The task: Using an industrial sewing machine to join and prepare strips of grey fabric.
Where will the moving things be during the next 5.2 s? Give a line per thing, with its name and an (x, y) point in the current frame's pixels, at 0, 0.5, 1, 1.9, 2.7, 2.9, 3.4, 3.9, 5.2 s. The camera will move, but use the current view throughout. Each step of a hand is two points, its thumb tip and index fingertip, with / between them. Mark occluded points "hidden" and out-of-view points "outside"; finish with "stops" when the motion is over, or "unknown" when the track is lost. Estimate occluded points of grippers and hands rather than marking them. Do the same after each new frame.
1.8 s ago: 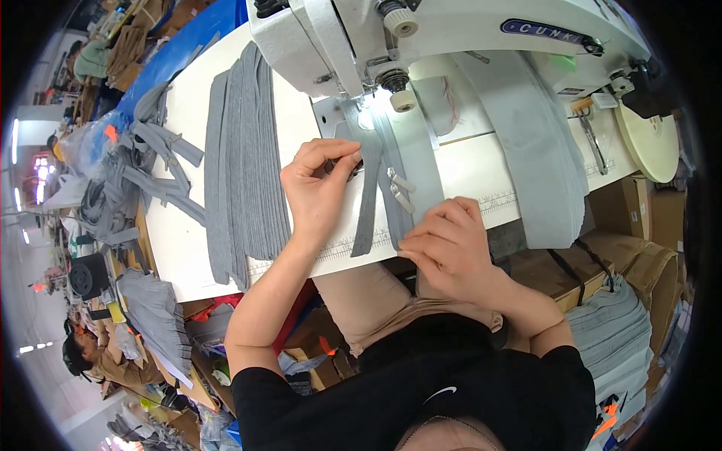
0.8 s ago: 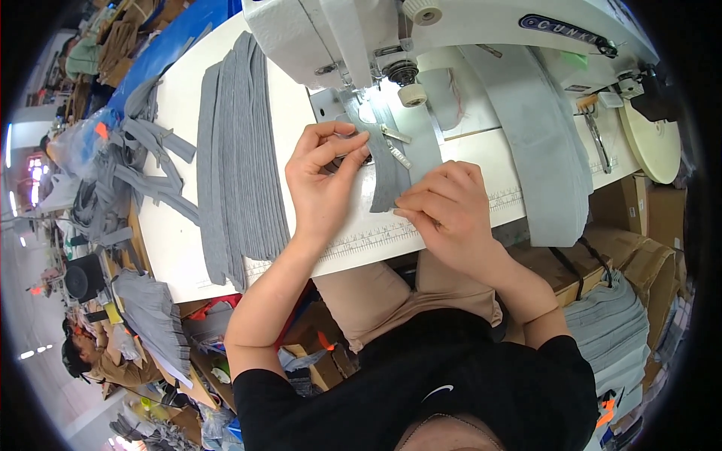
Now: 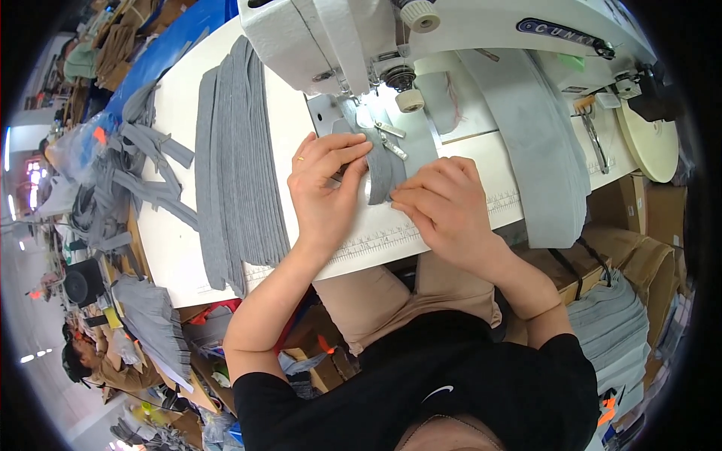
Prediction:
grey zipper and fabric strip assembly: (390, 135) (383, 127) (382, 121) hidden hidden hidden (280, 18) stops
wide light grey lining strip: (534, 143) (534, 143) (534, 143) (534, 143) (530, 128) (472, 144) (442, 221) (429, 239) (422, 297)
grey zipper with metal pulls: (156, 194) (156, 194) (156, 194) (156, 194) (156, 194) (156, 194) (156, 194) (167, 194) (360, 288)
left hand: (361, 161)/(368, 149) (359, 160)/(364, 140) (361, 162)/(368, 140) (367, 155)/(363, 140) (424, 174)/(425, 159) (460, 153)/(463, 147) (437, 197)/(436, 189) (185, 193)/(179, 205) (359, 232)/(366, 232)
right hand: (404, 206)/(402, 201) (400, 187)/(398, 179) (403, 176)/(397, 165) (457, 154)/(465, 131) (542, 148)/(550, 152) (484, 229)/(499, 228) (437, 176)/(446, 174) (430, 170)/(443, 170) (435, 290)/(444, 282)

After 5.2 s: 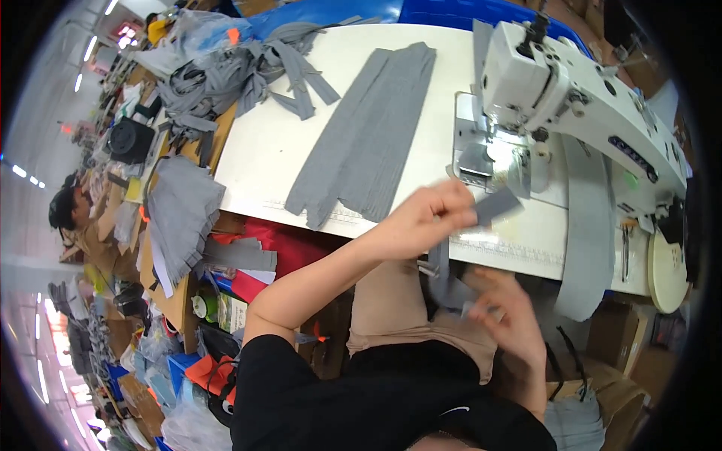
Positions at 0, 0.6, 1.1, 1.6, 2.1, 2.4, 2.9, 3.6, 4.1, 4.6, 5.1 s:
wide light grey lining strip: (468, 302) (510, 275) (519, 248) (514, 241) (506, 263) (505, 261) (504, 254) (501, 253) (501, 258) (510, 245) (504, 266)
grey zipper with metal pulls: (440, 262) (502, 267) (503, 254) (490, 264) (498, 247) (493, 248) (486, 240) (483, 241) (481, 245) (489, 239) (489, 243)
left hand: (468, 216)/(465, 222) (496, 264)/(481, 263) (500, 239)/(493, 238) (498, 228)/(496, 225) (495, 219)/(502, 217) (495, 227)/(500, 216) (494, 209)/(492, 195) (474, 194)/(477, 180) (467, 165)/(471, 151) (363, 97)/(355, 83) (344, 104)/(331, 98)
right hand: (476, 304)/(485, 301) (526, 248)/(531, 236) (525, 239)/(544, 226) (505, 275)/(516, 278) (514, 230)/(524, 240) (514, 224)/(525, 229) (513, 195)/(517, 201) (500, 144)/(509, 145) (496, 146)/(507, 145) (502, 153)/(517, 147) (503, 187)/(519, 165)

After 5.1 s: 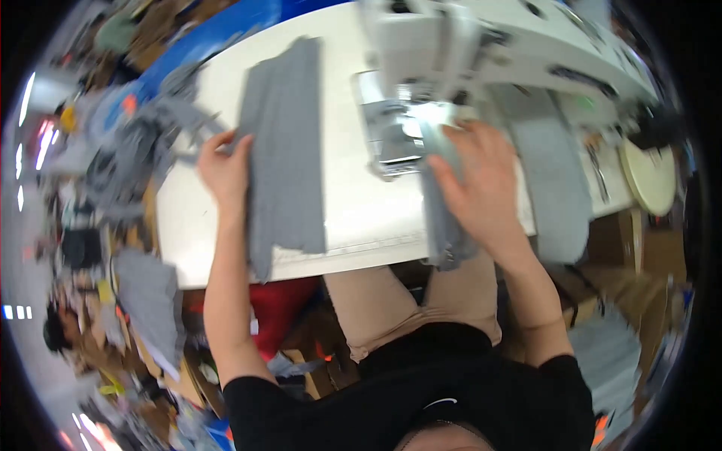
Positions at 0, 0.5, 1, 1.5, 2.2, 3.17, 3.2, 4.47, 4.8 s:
wide light grey lining strip: (468, 242) (449, 236) stops
narrow dark grey fabric strip: (250, 169) (330, 201) (430, 234) (429, 248) (427, 220) (420, 215) (421, 215) (415, 211) (416, 208)
left hand: (246, 138)/(232, 137) (288, 125)/(304, 121) (419, 192)/(416, 188) (413, 189)/(414, 189) (400, 152)/(403, 150) (398, 171)/(406, 148) (398, 172)/(406, 149) (391, 124)/(385, 114) (391, 128)/(384, 115)
right hand: (436, 163)/(445, 132) (350, 246)/(368, 245) (438, 227)/(448, 207) (431, 210)/(434, 200) (417, 186)/(430, 189) (422, 164)/(427, 163) stops

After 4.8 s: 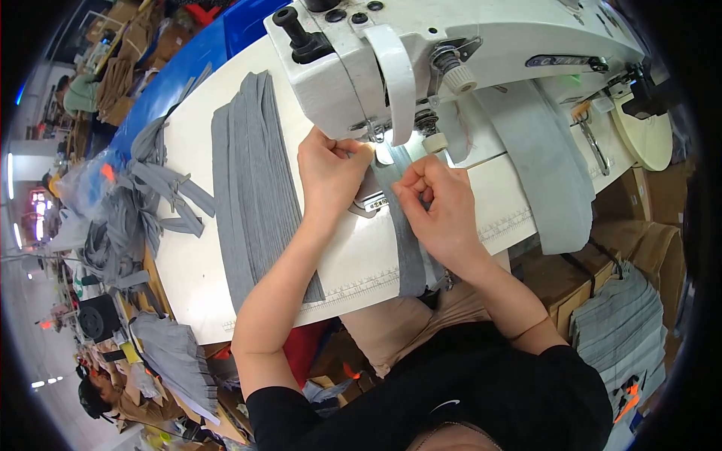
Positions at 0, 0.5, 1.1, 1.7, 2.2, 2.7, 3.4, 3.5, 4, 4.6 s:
left hand: (366, 152)/(356, 139) (366, 152)/(358, 142) (363, 153)/(353, 141) (389, 194)/(375, 169) (362, 162)/(351, 151) (363, 146)/(360, 147) (374, 180)/(370, 171) (379, 180)/(376, 171) (385, 176)/(372, 169) (364, 163)/(354, 157)
right hand: (402, 188)/(411, 184) (418, 186)/(412, 165) (421, 191)/(402, 171) (422, 196)/(403, 168) (397, 200)/(402, 169) (394, 202)/(401, 171) (394, 203)/(406, 171) (394, 202)/(406, 172) (393, 201)/(407, 171) (394, 199)/(399, 171)

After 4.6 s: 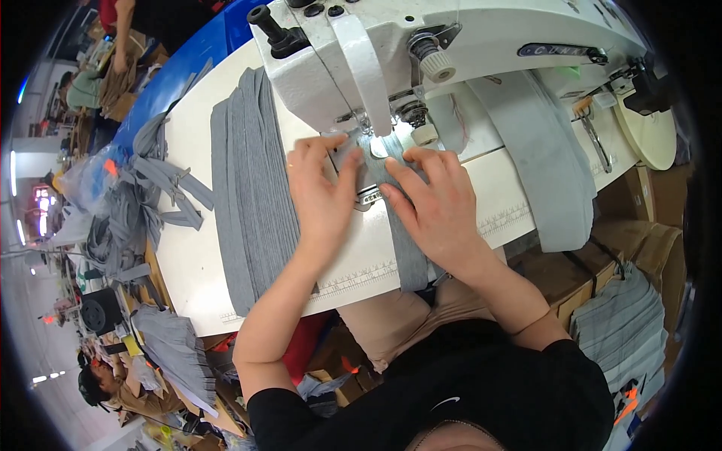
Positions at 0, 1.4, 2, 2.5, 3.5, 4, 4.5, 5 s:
wide light grey lining strip: (438, 269) (438, 269) (438, 269) (438, 269) (438, 269) (438, 269) (470, 284) (468, 280)
grey zipper with metal pulls: (432, 272) (432, 272) (432, 272) (420, 217) (423, 234) (438, 269) (440, 282) (435, 276)
narrow dark grey fabric strip: (405, 242) (402, 242) (403, 244) (368, 225) (398, 235) (414, 267) (421, 289) (394, 244)
left hand: (360, 156)/(350, 151) (357, 140)/(351, 147) (362, 145)/(351, 148) (360, 225)/(366, 230) (427, 291)/(424, 270) (447, 313)/(447, 314) (453, 323)/(454, 318) (404, 287)/(411, 268)

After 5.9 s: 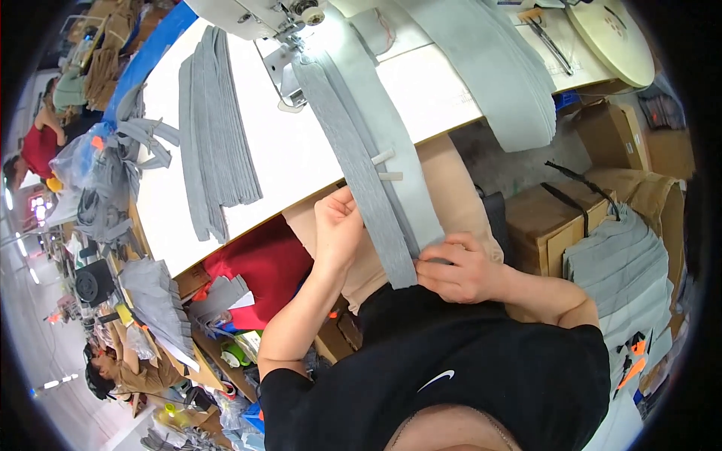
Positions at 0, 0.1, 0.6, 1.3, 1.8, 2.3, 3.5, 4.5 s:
wide light grey lining strip: (395, 141) (395, 140) (391, 134) (392, 129) (384, 114) (376, 96) (397, 90) (373, 67)
grey zipper with metal pulls: (370, 152) (371, 151) (371, 156) (375, 153) (365, 132) (350, 114) (358, 113) (338, 70)
narrow dark grey fabric strip: (358, 169) (358, 168) (334, 126) (335, 126) (335, 125) (325, 120) (355, 115) (326, 113)
left hand: (370, 194)/(378, 184) (363, 194)/(373, 189) (297, 98)/(298, 89) (307, 94)/(308, 85) (305, 92)/(305, 83) (304, 91)/(303, 82) (338, 79)/(338, 70) (317, 90)/(324, 76)
right hand: (427, 280)/(425, 276) (426, 278)/(422, 274) (422, 271)/(414, 266) (418, 266)/(408, 260) (405, 242)/(394, 236) (382, 200)/(373, 191) (382, 151)/(377, 144) (353, 105)/(343, 99)

